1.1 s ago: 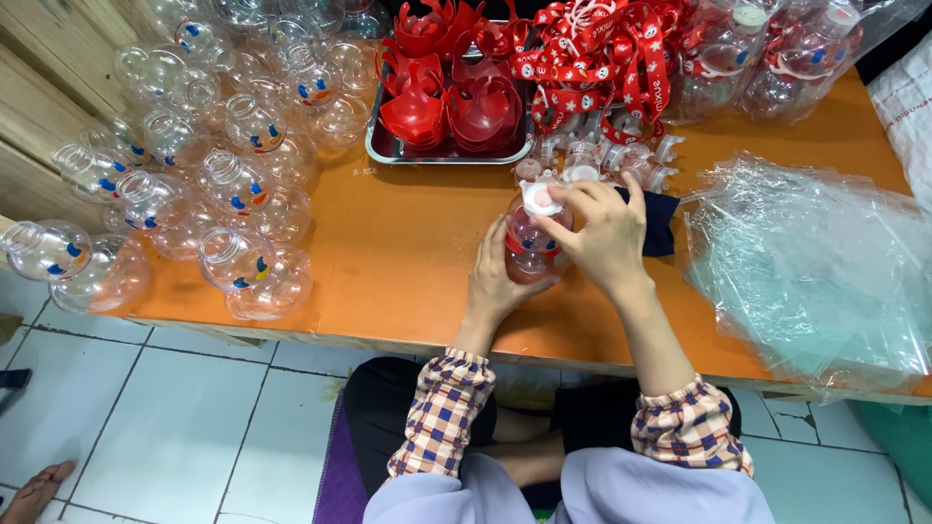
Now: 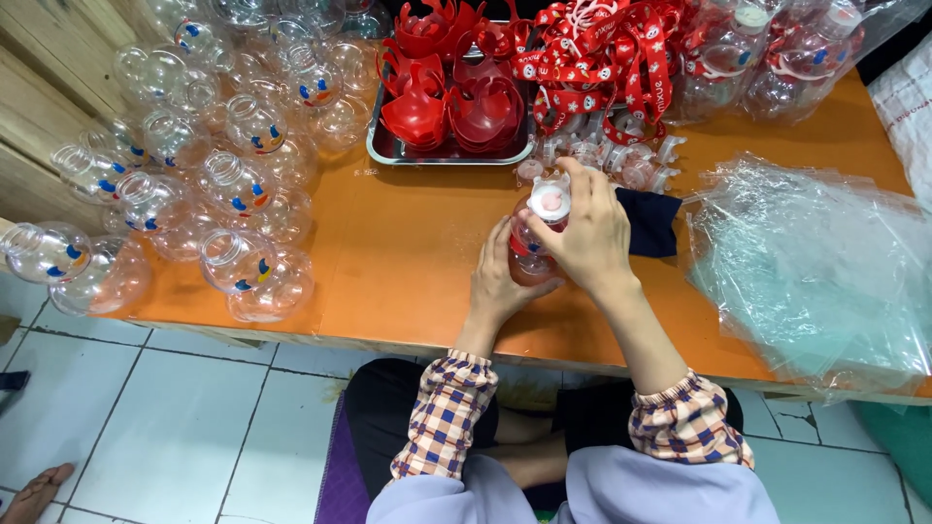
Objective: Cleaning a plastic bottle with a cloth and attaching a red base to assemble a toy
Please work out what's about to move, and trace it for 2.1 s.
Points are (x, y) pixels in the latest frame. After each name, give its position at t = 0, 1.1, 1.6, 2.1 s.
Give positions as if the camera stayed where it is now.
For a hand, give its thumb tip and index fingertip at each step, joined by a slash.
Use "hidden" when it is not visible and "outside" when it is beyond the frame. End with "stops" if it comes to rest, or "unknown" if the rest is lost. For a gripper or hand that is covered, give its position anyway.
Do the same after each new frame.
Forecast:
right hand: (526, 216)/(562, 161) (529, 222)/(556, 194) (581, 221)/(532, 212) (527, 220)/(559, 196)

